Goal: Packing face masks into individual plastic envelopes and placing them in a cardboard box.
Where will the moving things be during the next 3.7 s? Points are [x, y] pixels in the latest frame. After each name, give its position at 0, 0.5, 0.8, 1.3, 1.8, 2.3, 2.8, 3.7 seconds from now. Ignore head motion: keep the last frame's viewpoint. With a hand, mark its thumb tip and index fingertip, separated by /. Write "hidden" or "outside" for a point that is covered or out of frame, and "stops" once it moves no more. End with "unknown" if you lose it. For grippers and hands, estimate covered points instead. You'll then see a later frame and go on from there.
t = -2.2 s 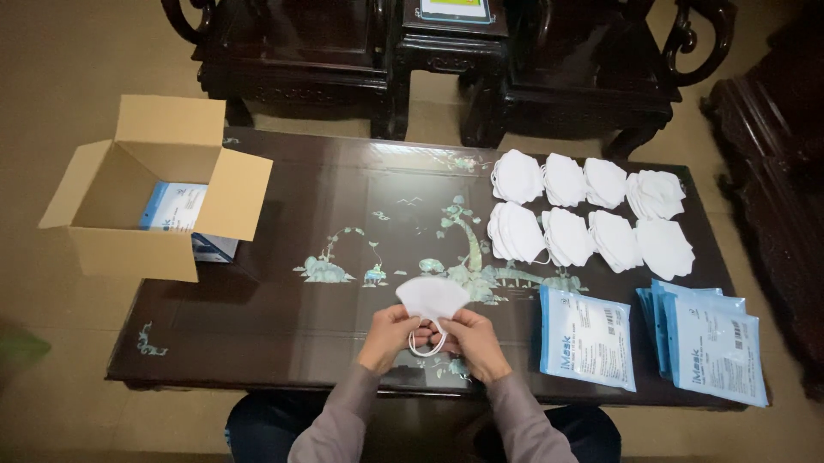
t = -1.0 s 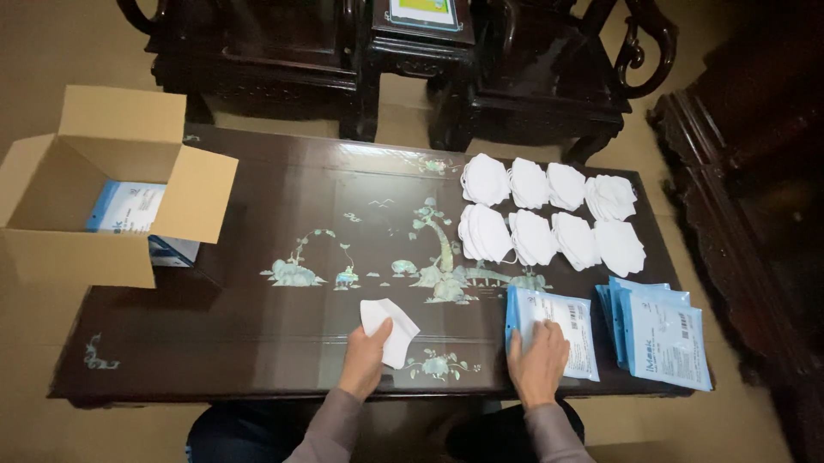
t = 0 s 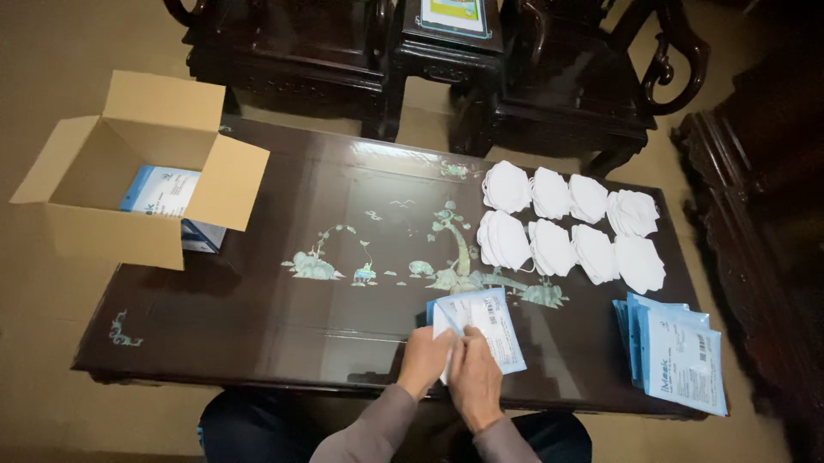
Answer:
blue plastic mask envelope: [475, 333] [442, 335] [436, 335] [420, 322] [417, 318] [413, 320] [244, 207] [169, 183]
left hand: [449, 334]/[451, 350] [435, 326]/[445, 328] [423, 325]/[428, 322] [407, 321]/[388, 289] [416, 328]/[402, 294] [399, 319]/[367, 288] [212, 220]/[208, 216] [155, 179]/[158, 167]
right hand: [458, 345]/[462, 342] [451, 350]/[460, 339] [474, 332]/[474, 317] [432, 325]/[440, 295] [440, 320]/[454, 300] [449, 316]/[471, 292] [458, 320]/[472, 302] [461, 320]/[473, 306]

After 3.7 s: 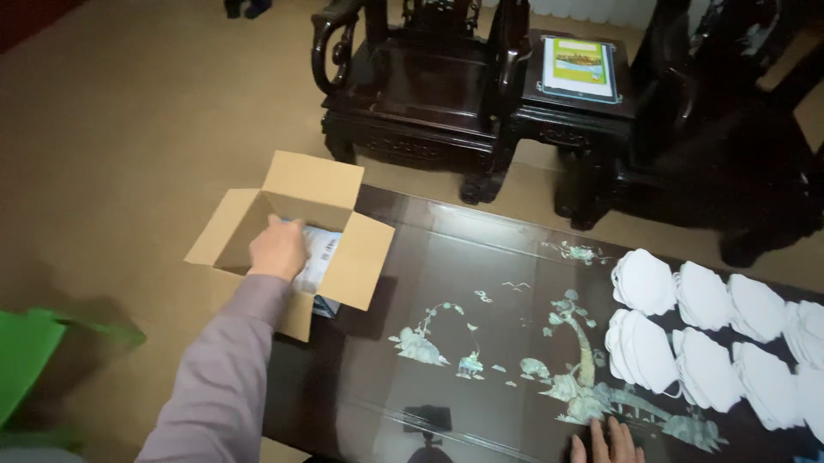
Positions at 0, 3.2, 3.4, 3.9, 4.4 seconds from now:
blue plastic mask envelope: [306, 255] [312, 270] stops
stack of white face masks: [641, 350] [433, 372] [389, 368] [370, 365] [360, 369]
left hand: [294, 247]/[298, 234] [439, 387]/[429, 371] [388, 375]/[377, 363] [379, 376]/[350, 361] [467, 424]/[467, 416]
right hand: [576, 434]/[594, 420] [577, 438]/[598, 436] [589, 455]/[621, 432] outside/[616, 436] [606, 456]/[615, 430]

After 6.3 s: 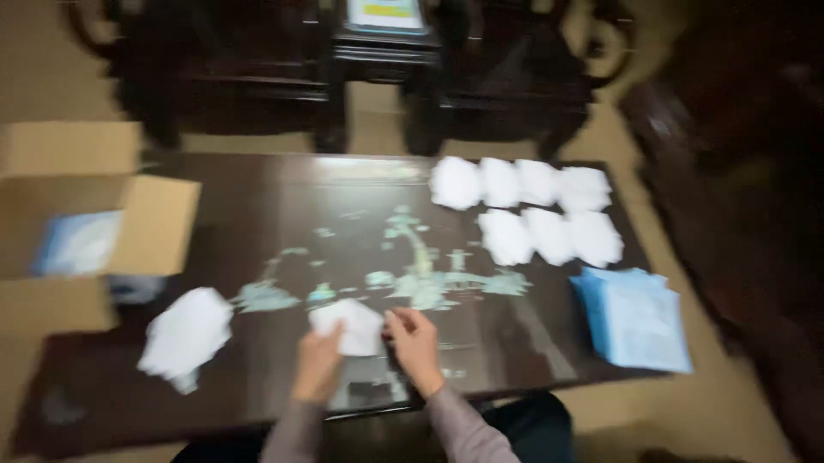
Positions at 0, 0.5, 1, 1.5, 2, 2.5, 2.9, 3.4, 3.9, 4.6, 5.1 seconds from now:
white face mask: [348, 327] [328, 326] [339, 331] [341, 333] [384, 327] [381, 332] hidden hidden hidden hidden hidden
blue plastic mask envelope: [640, 324] [646, 321] [612, 279] [421, 309] [425, 305] [422, 308] [397, 319] [391, 334] [399, 330] [507, 321] [508, 321]
left hand: [340, 341]/[345, 328] [327, 323]/[327, 324] [330, 324]/[334, 320] [333, 320]/[334, 319] [379, 316]/[372, 318] [378, 326]/[374, 341] [385, 316]/[404, 320] [381, 329]/[382, 323] [384, 329]/[370, 311] [340, 332]/[318, 305] [283, 325]/[279, 312]
right hand: [394, 316]/[394, 314] [596, 325]/[616, 328] [619, 316]/[618, 311] [392, 331]/[399, 319] [409, 321]/[412, 325] [404, 335]/[406, 340] [383, 354]/[384, 355] [432, 328]/[432, 311] [395, 332]/[398, 307] [498, 323]/[501, 302] [395, 341]/[400, 313]

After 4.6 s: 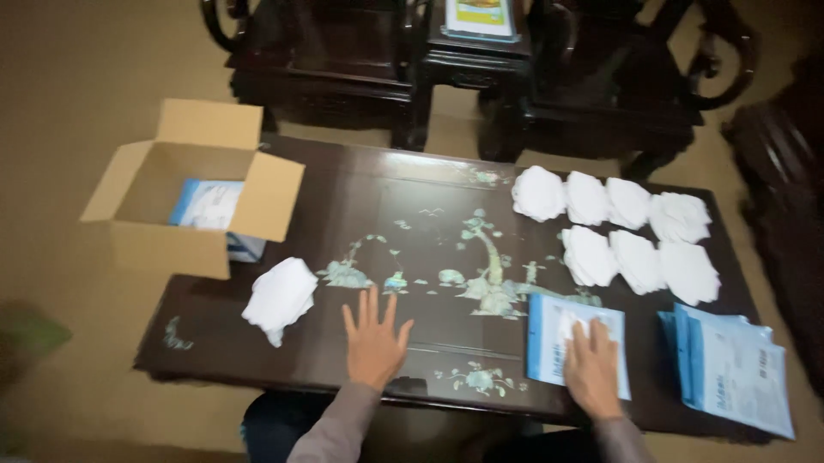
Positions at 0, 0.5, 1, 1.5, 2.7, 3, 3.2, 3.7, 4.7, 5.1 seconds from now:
blue plastic mask envelope: [577, 345] [579, 345] [579, 345] [579, 345] [579, 345] [579, 345] [579, 345] [579, 344] [517, 334] [483, 330]
white face mask: hidden hidden hidden [338, 303] [433, 334] [426, 325] [423, 323] [427, 323] [479, 337] hidden
left hand: [410, 323]/[392, 293] [361, 306]/[358, 293] [292, 303]/[259, 282] [330, 311]/[325, 316] [428, 331]/[427, 315] [403, 298]/[425, 298] [426, 310]/[428, 315] [425, 314]/[429, 314] [484, 338]/[491, 345] [474, 329]/[486, 340]
right hand: [566, 345]/[572, 325] [459, 342]/[467, 316] [458, 341]/[465, 315] [461, 336]/[470, 310] [459, 325]/[452, 316] [443, 321]/[448, 318] [444, 320]/[449, 317] [536, 341]/[561, 334] [494, 345]/[499, 342] [464, 364]/[471, 363]

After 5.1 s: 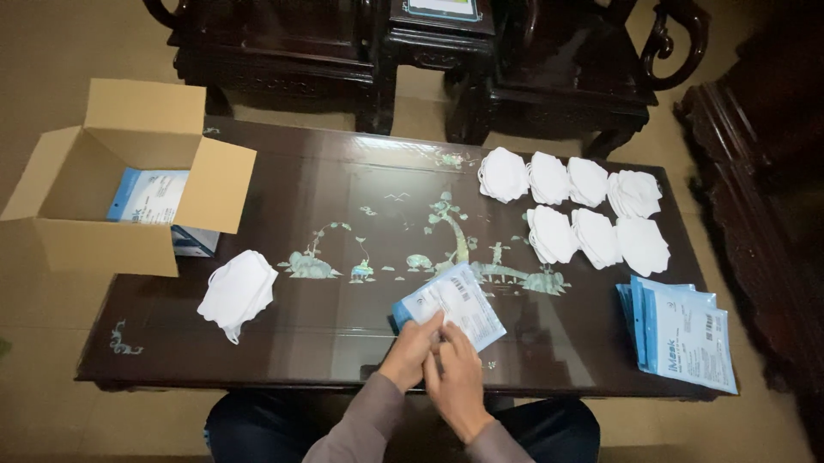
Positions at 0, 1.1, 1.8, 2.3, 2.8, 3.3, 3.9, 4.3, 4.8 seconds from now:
blue plastic mask envelope: [451, 314] [427, 319] [531, 322] [557, 327] stops
white face mask: hidden hidden hidden hidden hidden [330, 306] [409, 285] [408, 309] [402, 311]
left hand: [442, 313]/[455, 323] [411, 312]/[403, 317] [369, 311]/[358, 284] [368, 310]/[355, 283] [251, 292]/[219, 286] [320, 302]/[318, 304] [399, 301]/[395, 302] [400, 311]/[402, 302] [379, 290]/[395, 293]
right hand: [434, 349]/[440, 347] [423, 319]/[429, 293] [521, 324]/[528, 302] [456, 321]/[460, 293] [436, 322]/[442, 296] [441, 308]/[447, 284] [411, 300]/[412, 307] [422, 308]/[418, 304] [417, 305]/[422, 301]

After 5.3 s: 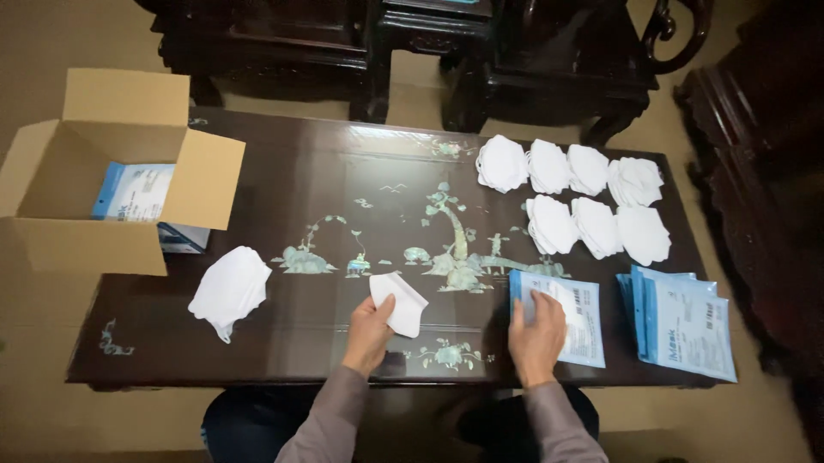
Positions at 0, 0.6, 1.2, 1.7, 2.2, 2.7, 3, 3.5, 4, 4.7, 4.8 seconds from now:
blue plastic mask envelope: [556, 318] [500, 301] [479, 307] [447, 310] [436, 316] [431, 313] [430, 316] [544, 310] [564, 319] stops
white face mask: [399, 302] [447, 321] [446, 317] hidden hidden hidden hidden hidden hidden hidden hidden
left hand: [391, 298]/[396, 296] [437, 313]/[444, 311] [446, 316]/[447, 331] [438, 309]/[452, 310] [421, 307]/[421, 307] [417, 305]/[394, 320] [410, 315]/[404, 287] [376, 309]/[361, 280] [375, 309]/[358, 282] [229, 286]/[186, 278] [230, 289]/[189, 281]
right hand: [513, 304]/[529, 293] [474, 329]/[481, 321] [459, 320]/[464, 317] [440, 342]/[446, 329] [472, 313]/[468, 302] [441, 313]/[446, 285] [421, 319]/[426, 292] [536, 315]/[543, 291] [452, 314]/[458, 286] [435, 317]/[443, 291] [435, 317]/[444, 291]

